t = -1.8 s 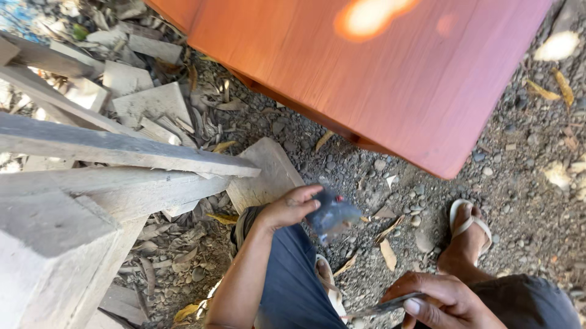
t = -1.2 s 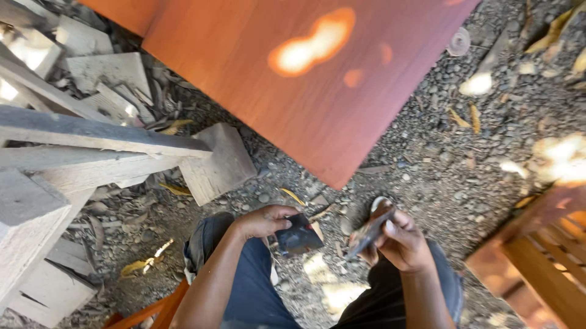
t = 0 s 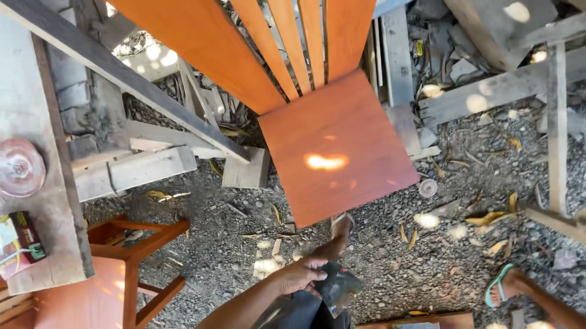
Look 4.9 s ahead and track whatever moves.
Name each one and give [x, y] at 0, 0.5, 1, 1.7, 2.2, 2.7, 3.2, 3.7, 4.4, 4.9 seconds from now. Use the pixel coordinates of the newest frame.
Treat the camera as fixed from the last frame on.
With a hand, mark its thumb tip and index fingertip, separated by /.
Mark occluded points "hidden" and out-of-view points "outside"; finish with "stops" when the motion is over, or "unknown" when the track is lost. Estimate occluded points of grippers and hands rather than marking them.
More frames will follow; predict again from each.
metal scraper with red putty blob: [337, 287] [358, 250] [381, 231] [412, 213] [416, 213] [418, 213] [452, 220] [400, 254] [445, 246] [447, 222]
dark stained metal scraper: hidden [460, 275] [476, 239] [470, 228] [468, 225] [495, 206] [537, 198] [514, 175] [487, 149] [492, 151]
left hand: [326, 274]/[327, 261] [348, 234]/[357, 226] [372, 220]/[375, 217] [409, 204]/[410, 208] [412, 204]/[413, 208] [415, 204]/[415, 205] [438, 208]/[439, 205] [385, 251]/[390, 243] [426, 237]/[430, 240] [434, 218]/[436, 218]
right hand: [425, 308]/[416, 293] [477, 274]/[466, 260] [495, 242]/[482, 233] [485, 231]/[476, 225] [483, 228]/[475, 222] [507, 201]/[492, 198] [535, 170]/[518, 170] [512, 149]/[496, 151] [504, 148]/[490, 145] [507, 149]/[492, 148]

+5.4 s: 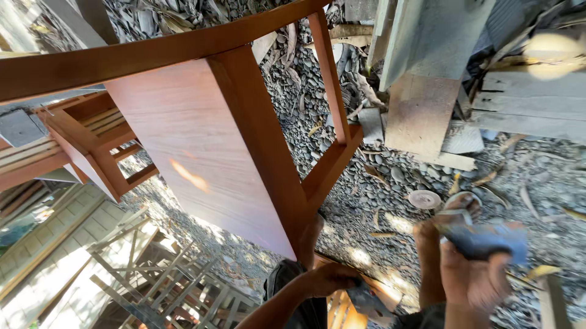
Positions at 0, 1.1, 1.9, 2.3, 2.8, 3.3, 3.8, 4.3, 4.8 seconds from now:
metal scraper with red putty blob: [368, 302] [315, 200] [327, 200] [323, 216] [322, 203] [316, 193] [315, 186] [309, 188] [308, 189]
dark stained metal scraper: [485, 242] [422, 262] [383, 213] [374, 229] [363, 231] [367, 242] [355, 244] [355, 240] [350, 236]
left hand: [355, 286]/[361, 283] [284, 182]/[303, 156] [305, 181]/[333, 175] [306, 197]/[336, 186] [301, 186]/[326, 173] [289, 175]/[315, 164] [289, 169]/[314, 154] [285, 172]/[308, 162] [281, 172]/[302, 162]
right hand: [505, 259]/[491, 232] [439, 286]/[434, 262] [401, 221]/[393, 210] [389, 238]/[382, 227] [384, 243]/[378, 233] [389, 257]/[374, 247] [369, 260]/[346, 251] [376, 262]/[347, 249] [370, 245]/[347, 245]

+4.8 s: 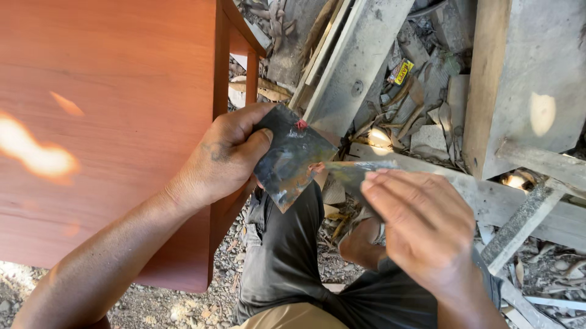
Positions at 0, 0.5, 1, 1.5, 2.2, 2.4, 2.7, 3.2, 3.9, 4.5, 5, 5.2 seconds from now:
metal scraper with red putty blob: [290, 155] [307, 158] [312, 146] [309, 141] [309, 135] [317, 137] [319, 140] [324, 141] [321, 141] [325, 168] [330, 169] [336, 174]
dark stained metal scraper: [357, 181] [378, 180] [362, 183] [364, 177] [373, 172] [387, 175] [380, 179] [381, 176] [389, 171] [378, 210] [420, 196] [427, 202]
left hand: [265, 131]/[291, 125] [285, 137]/[309, 121] [289, 125]/[311, 118] [287, 122]/[312, 115] [283, 116]/[308, 106] [293, 121]/[317, 105] [297, 123]/[321, 97] [301, 124]/[326, 99] [293, 120]/[315, 105] [292, 152]/[308, 129] [294, 146]/[317, 127] [302, 146]/[327, 133]
right hand: [374, 189]/[360, 185] [388, 168]/[387, 161] [369, 200]/[361, 187] [366, 207]/[352, 196] [399, 190]/[387, 176] [394, 175]/[401, 163] [390, 168]/[389, 160] [391, 165]/[390, 153] [411, 207]/[417, 186] [360, 234]/[360, 229] [440, 230]/[449, 212] [459, 213]/[459, 191]

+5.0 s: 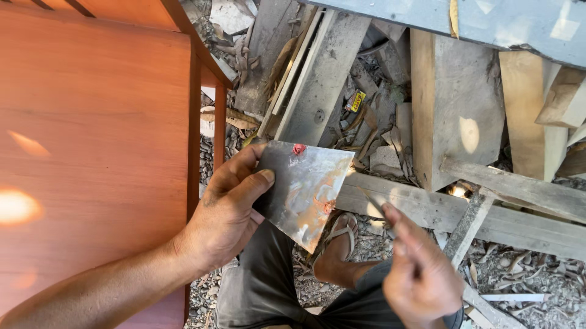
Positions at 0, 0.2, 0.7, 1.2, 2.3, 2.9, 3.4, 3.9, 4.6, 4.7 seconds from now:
metal scraper with red putty blob: [302, 191] [308, 195] [317, 205] [305, 194] [296, 192] [295, 185] [293, 197] [292, 193] [299, 194] [300, 193]
dark stained metal scraper: [379, 208] [385, 213] [372, 222] [405, 234] [361, 212] [361, 221] [356, 231] [370, 206] [371, 204] [369, 196]
left hand: [270, 173]/[289, 155] [277, 172]/[297, 159] [288, 184]/[311, 169] [273, 181]/[289, 166] [268, 174]/[285, 160] [263, 168]/[283, 149] [261, 174]/[282, 158] [269, 179]/[288, 153] [273, 178]/[293, 160] [275, 180]/[293, 162]
right hand: [398, 236]/[403, 220] [411, 220]/[409, 202] [382, 226]/[381, 215] [424, 228]/[430, 192] [389, 254]/[391, 234] [348, 249]/[340, 235] [341, 248]/[328, 238] [382, 206]/[382, 184] [379, 196]/[376, 178] [378, 185]/[373, 167]

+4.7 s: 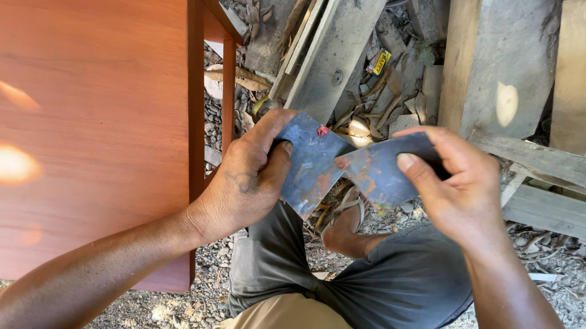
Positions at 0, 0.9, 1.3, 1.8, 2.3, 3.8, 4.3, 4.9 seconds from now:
metal scraper with red putty blob: [311, 163] [313, 167] [315, 171] [324, 170] [329, 168] [320, 160] [327, 159] [327, 161]
dark stained metal scraper: [389, 170] [365, 181] [369, 194] [395, 207] [427, 174] [395, 199] [408, 175] [382, 192]
left hand: [284, 148]/[305, 128] [283, 154]/[298, 133] [282, 154]/[301, 135] [291, 153]/[309, 135] [299, 157]/[323, 131] [288, 139]/[305, 115] [300, 146]/[318, 123] [299, 145]/[316, 124]
right hand: [400, 158]/[396, 138] [359, 210]/[364, 201] [353, 221]/[355, 217] [387, 249]/[393, 237] [439, 168]/[438, 148] [378, 234]/[369, 221] [422, 168]/[417, 151] [393, 180]/[383, 168]

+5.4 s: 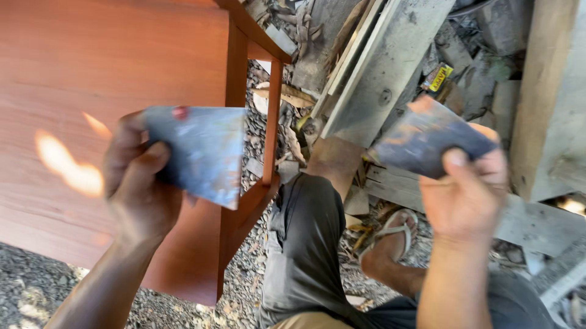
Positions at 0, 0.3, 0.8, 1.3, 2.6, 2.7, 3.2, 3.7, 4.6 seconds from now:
metal scraper with red putty blob: [196, 154] [182, 154] [179, 167] [179, 174] [170, 187] [171, 188] [160, 199] [153, 205] [156, 199]
dark stained metal scraper: [430, 140] [318, 95] [268, 56] [254, 49] [250, 51] [248, 55] [248, 51] [262, 54] [256, 64]
left hand: [159, 153]/[171, 118] [146, 153]/[150, 136] [143, 162]/[149, 151] [144, 168]/[143, 161] [139, 175]/[134, 169] [138, 177]/[133, 171] [132, 190]/[128, 184] [124, 199]/[118, 185] [123, 189]/[118, 186]
right hand: [447, 159]/[458, 139] [324, 113]/[322, 91] [273, 83]/[273, 59] [259, 80]/[256, 55] [262, 83]/[250, 56] [264, 94]/[248, 60] [259, 83]/[243, 53] [277, 86]/[266, 58] [266, 98]/[252, 71]

